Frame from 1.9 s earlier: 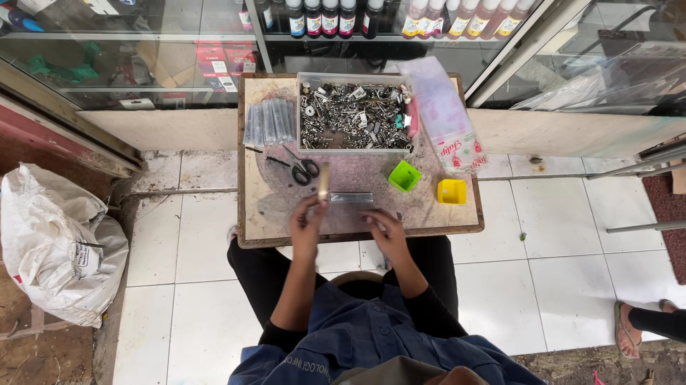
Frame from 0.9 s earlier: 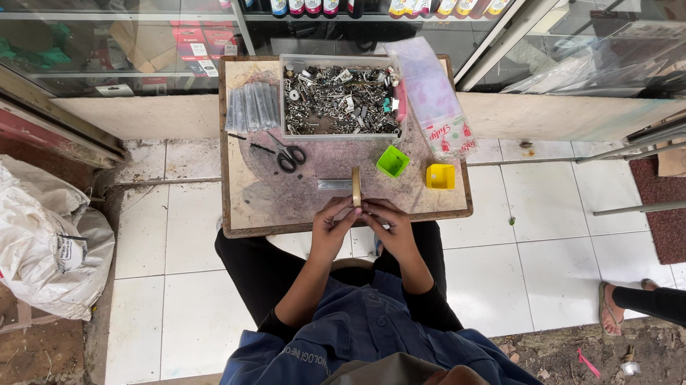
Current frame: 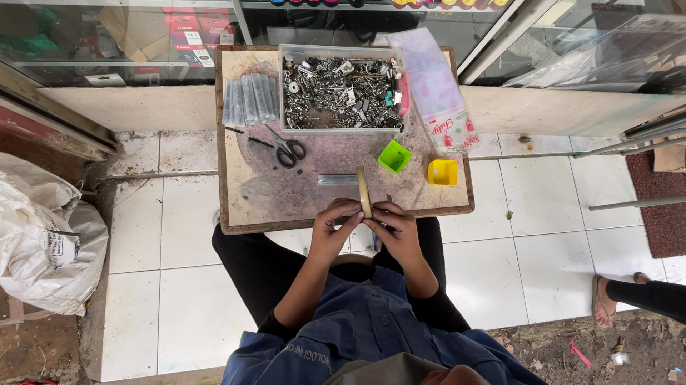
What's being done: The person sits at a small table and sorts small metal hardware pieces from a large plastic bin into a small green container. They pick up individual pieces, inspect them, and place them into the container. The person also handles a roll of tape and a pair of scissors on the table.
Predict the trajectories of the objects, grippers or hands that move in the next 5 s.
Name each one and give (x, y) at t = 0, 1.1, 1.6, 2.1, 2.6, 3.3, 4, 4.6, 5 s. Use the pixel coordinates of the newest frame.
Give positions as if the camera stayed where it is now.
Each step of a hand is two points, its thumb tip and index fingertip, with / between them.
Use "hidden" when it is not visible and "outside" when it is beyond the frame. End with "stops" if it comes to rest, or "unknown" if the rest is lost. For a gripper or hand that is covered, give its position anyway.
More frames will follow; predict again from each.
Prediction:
roll of clear tape: (363, 191) (368, 192) (358, 196) (347, 200) (346, 201) (344, 201) (350, 203) (355, 222) (356, 219)
left hand: (362, 215)/(363, 207) (369, 221)/(367, 204) (367, 220)/(367, 206) (359, 219)/(361, 207) (354, 217)/(358, 206) (350, 216)/(355, 203) (339, 213)/(347, 201) (347, 231)/(345, 239) (348, 230)/(340, 238)
right hand: (365, 220)/(365, 213) (374, 216)/(373, 210) (376, 210)/(373, 207) (364, 207)/(364, 198) (364, 208)/(355, 199) (358, 206)/(352, 198) (355, 208)/(348, 191) (360, 227)/(358, 221) (360, 224)/(360, 217)

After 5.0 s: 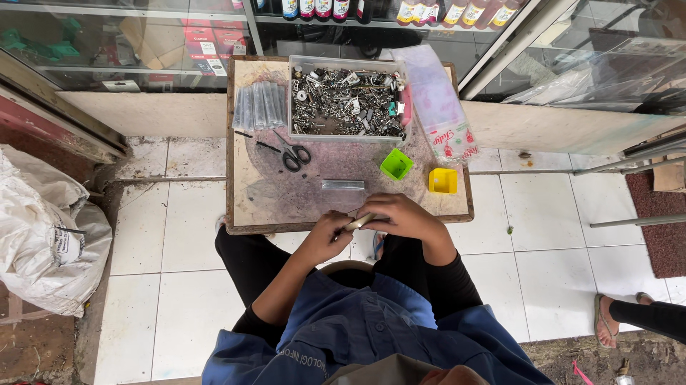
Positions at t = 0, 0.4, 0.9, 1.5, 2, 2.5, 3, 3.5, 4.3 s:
roll of clear tape: (359, 221) (361, 215) (360, 216) (361, 222) (363, 220) (366, 221) (368, 216) (362, 216) (361, 185)
left hand: (351, 233)/(343, 240) (352, 226)/(349, 234) (354, 226)/(347, 233) (352, 232)/(350, 240) (353, 229)/(350, 237) (356, 229)/(353, 237) (358, 215)/(350, 233) (355, 223)/(349, 233) (341, 200)/(340, 192)
right hand: (362, 226)/(362, 219) (365, 217)/(363, 210) (366, 220)/(362, 212) (366, 227)/(362, 219) (368, 224)/(363, 216) (371, 225)/(369, 216) (372, 219)/(367, 211) (368, 219)/(363, 210) (364, 200)/(362, 193)

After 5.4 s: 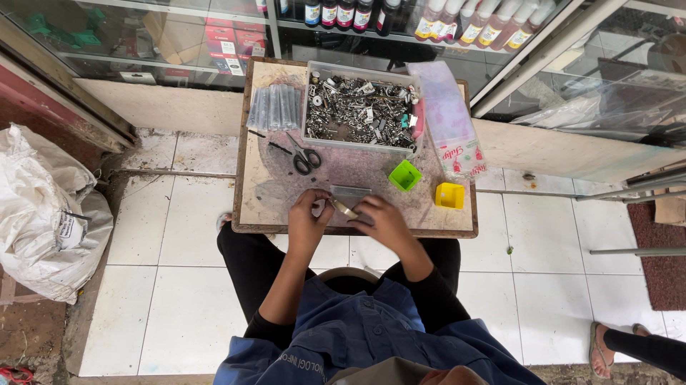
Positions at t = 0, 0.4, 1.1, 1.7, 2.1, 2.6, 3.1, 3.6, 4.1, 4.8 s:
roll of clear tape: (343, 209) (338, 180) (345, 170) (276, 186) (294, 188) (298, 188) (316, 196) (331, 197) (330, 200) (301, 163)
black-handled scissors: (302, 156) (302, 156) (302, 156) (300, 159) (312, 164) (344, 232) (336, 231) (334, 230) (339, 210) (298, 161)
left hand: (329, 203)/(328, 198) (316, 210)/(312, 204) (341, 199)/(342, 198) (293, 201)/(291, 211) (292, 209)/(288, 216) (304, 213)/(302, 216) (311, 224)/(308, 225) (312, 220)/(308, 223) (301, 210)/(302, 207) (278, 206)/(277, 196)
right hand: (351, 224)/(355, 212) (335, 200)/(337, 198) (342, 181)/(343, 180) (302, 171)/(306, 158) (317, 181)/(319, 162) (341, 244)/(333, 226) (334, 243)/(331, 235) (329, 241)/(325, 234) (342, 222)/(332, 193) (307, 180)/(305, 144)

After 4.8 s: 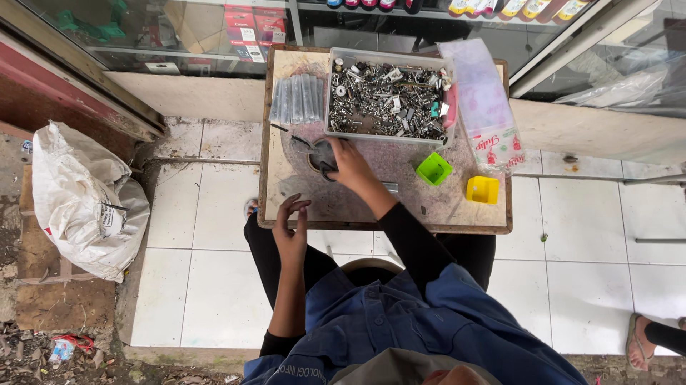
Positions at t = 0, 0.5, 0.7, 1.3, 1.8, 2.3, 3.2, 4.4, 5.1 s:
small clear packet of metal parts: (390, 187) (390, 187) (371, 189) (389, 191) (391, 200) (394, 210) (392, 216) (399, 213) (400, 214)
left hand: (300, 206)/(298, 195) (342, 214)/(342, 201) (352, 215)/(348, 192) (363, 190)/(372, 164) (364, 198)/(371, 171) (371, 209)/(379, 185) (376, 225)/(376, 187) (366, 199)/(354, 174) (376, 204)/(362, 179)
right hand: (329, 174)/(326, 138) (338, 162)/(333, 150) (379, 183)/(376, 180) (386, 188)/(387, 180) (381, 231)/(383, 214) (380, 232)/(381, 218) (396, 210)/(395, 208) (387, 215)/(388, 210) (397, 206)/(396, 205)

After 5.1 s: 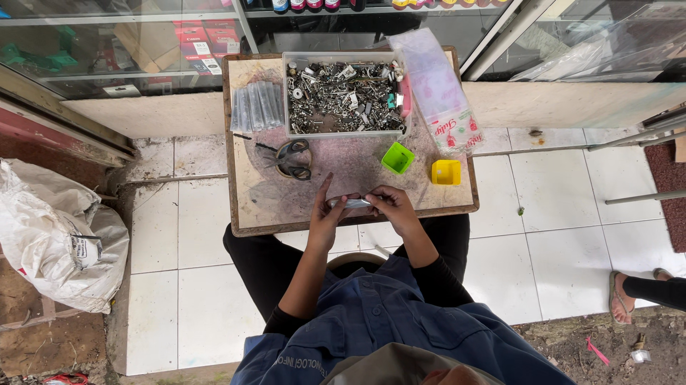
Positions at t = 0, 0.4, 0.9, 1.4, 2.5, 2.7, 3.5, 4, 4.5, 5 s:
small clear packet of metal parts: (355, 203) (367, 213) (371, 217) (364, 209) (352, 204) (353, 205) (355, 208) (353, 209) (345, 203) (344, 203)
left hand: (346, 198)/(330, 175) (365, 213)/(353, 181) (370, 220)/(369, 202) (360, 207)/(360, 197) (348, 205)/(307, 174) (348, 203)/(343, 201) (351, 207)/(342, 192) (342, 200)/(335, 192) (331, 192)/(325, 188) (341, 199)/(338, 193)
right hand: (368, 197)/(366, 197) (373, 188)/(368, 187) (359, 196)/(360, 190) (362, 202)/(364, 197) (355, 208)/(357, 199) (356, 208)/(359, 200) (365, 197)/(362, 192) (347, 216)/(349, 203) (354, 209)/(354, 194) (353, 205)/(351, 199)

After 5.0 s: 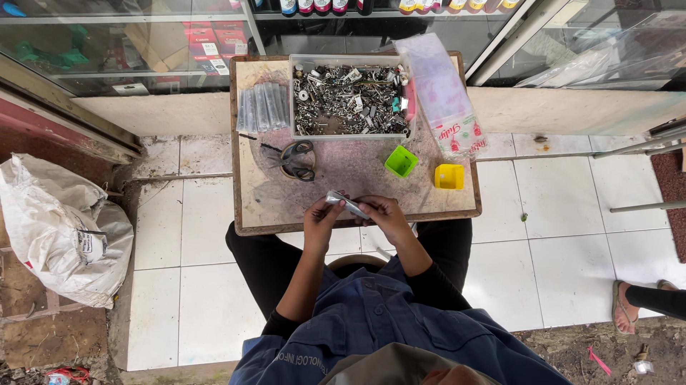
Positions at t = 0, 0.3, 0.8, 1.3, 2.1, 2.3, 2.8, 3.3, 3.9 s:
small clear packet of metal parts: (347, 204) (336, 209) (277, 110) hidden hidden hidden hidden hidden hidden
empty clear plastic bag: hidden hidden hidden hidden hidden hidden hidden (440, 100) (369, 208)
left hand: (345, 201)/(342, 195) (332, 201)/(331, 199) (248, 214)/(237, 201) (251, 220)/(235, 207) (285, 210)/(281, 198) (288, 211)/(285, 199) (287, 213)/(285, 202) (288, 215)/(288, 203) (356, 240)/(327, 176)
right hand: (357, 206)/(354, 201) (346, 217)/(348, 214) (285, 124)/(287, 123) (297, 184)/(290, 180) (375, 191)/(367, 188) (375, 196)/(368, 193) (389, 182)/(417, 144) (426, 128)/(426, 125) (372, 208)/(357, 183)

